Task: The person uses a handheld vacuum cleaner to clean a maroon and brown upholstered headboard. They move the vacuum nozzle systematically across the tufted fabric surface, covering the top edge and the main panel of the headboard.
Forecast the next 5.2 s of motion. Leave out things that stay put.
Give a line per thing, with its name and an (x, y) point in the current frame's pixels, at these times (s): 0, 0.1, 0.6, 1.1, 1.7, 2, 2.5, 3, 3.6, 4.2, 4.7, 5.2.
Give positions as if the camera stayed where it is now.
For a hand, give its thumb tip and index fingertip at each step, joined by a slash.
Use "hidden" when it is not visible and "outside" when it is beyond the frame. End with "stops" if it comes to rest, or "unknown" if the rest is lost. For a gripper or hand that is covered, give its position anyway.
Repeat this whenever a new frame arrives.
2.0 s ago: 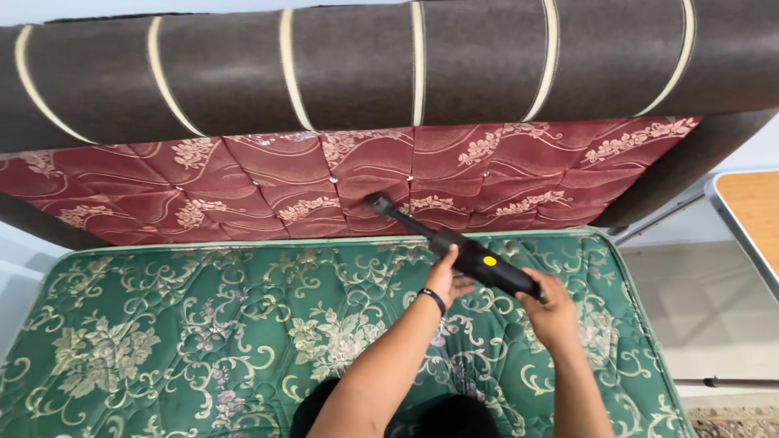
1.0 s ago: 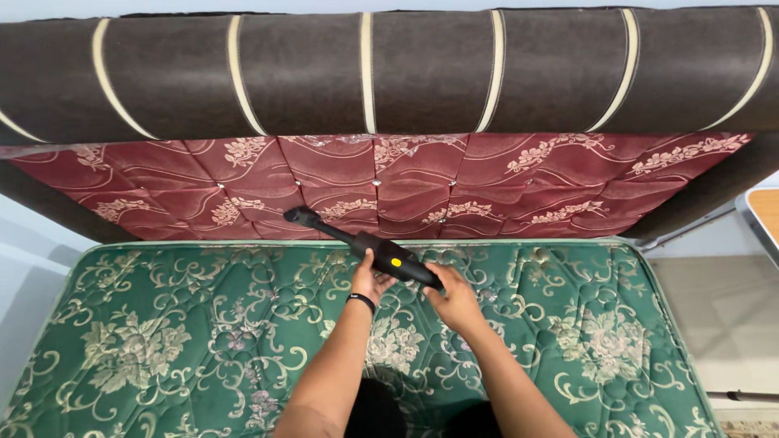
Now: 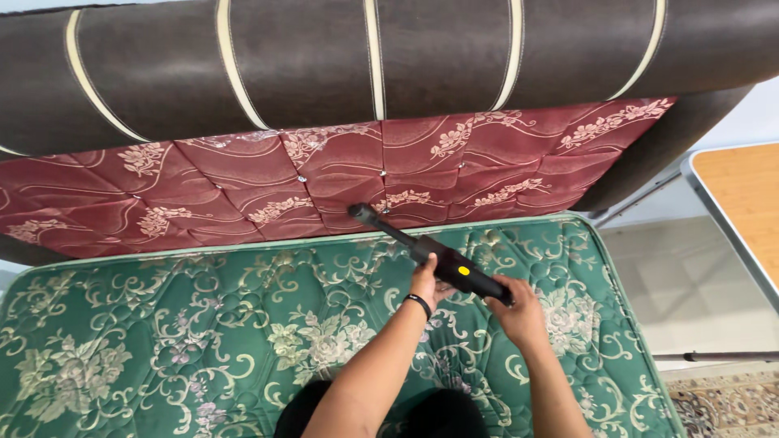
black handheld vacuum cleaner: (446, 262) (458, 262) (456, 268) (395, 266) (313, 268) (273, 273) (287, 274) (349, 262) (432, 231) (500, 216) (474, 187) (429, 211)
left hand: (433, 253)/(442, 257) (447, 256)/(451, 259) (448, 261)/(459, 265) (388, 259)/(399, 264) (310, 263)/(323, 267) (270, 267)/(290, 269) (283, 268)/(301, 272) (343, 256)/(362, 263) (423, 231)/(445, 241) (484, 223)/(511, 231) (469, 183)/(494, 195) (414, 201)/(432, 214)
right hand: (488, 301)/(496, 278) (502, 305)/(511, 282) (498, 315)/(508, 293) (431, 303)/(438, 281) (347, 302)/(348, 278) (305, 305)/(302, 281) (316, 305)/(314, 282) (385, 294)/(385, 271) (473, 247)/(471, 222) (532, 226)/(539, 199) (494, 200)/(504, 178) (465, 201)/(456, 205)

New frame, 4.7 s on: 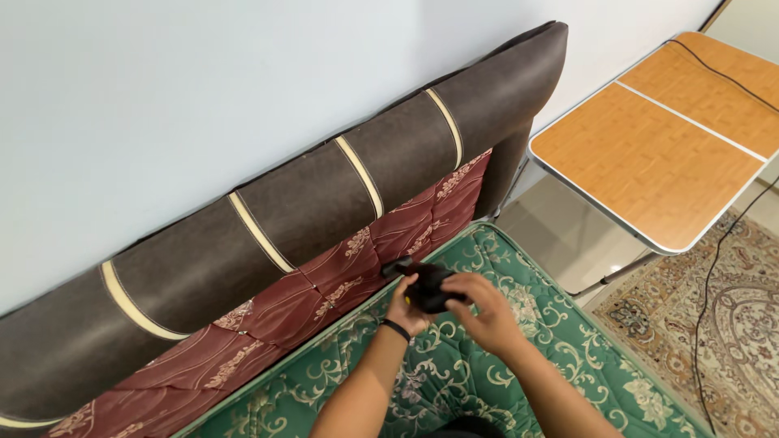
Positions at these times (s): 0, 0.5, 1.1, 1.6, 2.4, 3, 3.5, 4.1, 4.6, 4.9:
black handheld vacuum cleaner: (425, 286) (397, 308) (407, 331) (405, 333) (445, 311) (430, 328) (447, 295) (466, 262) (436, 291) (407, 326)
left hand: (414, 273)/(434, 270) (380, 303)/(397, 305) (398, 327)/(425, 335) (370, 336)/(393, 339) (429, 324)/(431, 323) (409, 350)/(411, 344) (431, 307)/(431, 303) (450, 270)/(448, 268) (419, 301)/(418, 297) (386, 346)/(386, 339)
right hand: (451, 307)/(449, 290) (422, 294)/(414, 295) (392, 339)/(408, 310) (412, 353)/(424, 335) (461, 327)/(460, 322) (440, 357)/(449, 344) (460, 318)/(466, 309) (479, 280)/(485, 273) (450, 309)/(456, 299) (417, 348)/(422, 332)

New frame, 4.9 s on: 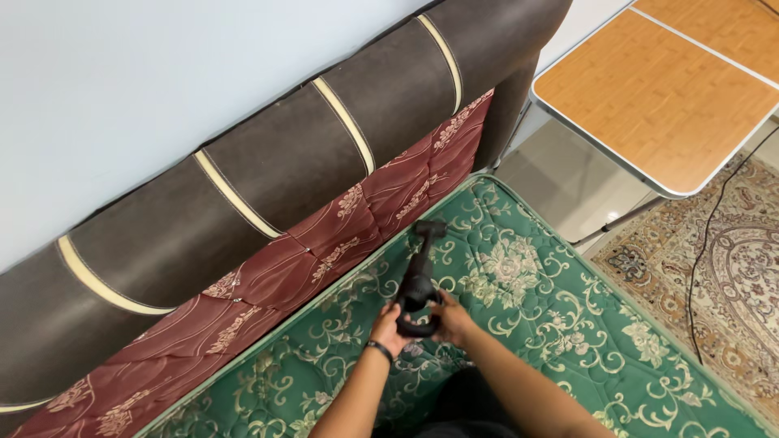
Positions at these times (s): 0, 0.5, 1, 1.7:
black handheld vacuum cleaner: (417, 282) (422, 292) (471, 245) (480, 269)
left hand: (397, 302)/(397, 296) (398, 311)/(400, 302) (451, 261)/(449, 255) (459, 287)/(454, 277)
right hand: (430, 303)/(433, 288) (429, 317)/(428, 306) (481, 271)/(486, 264) (489, 296)/(487, 294)

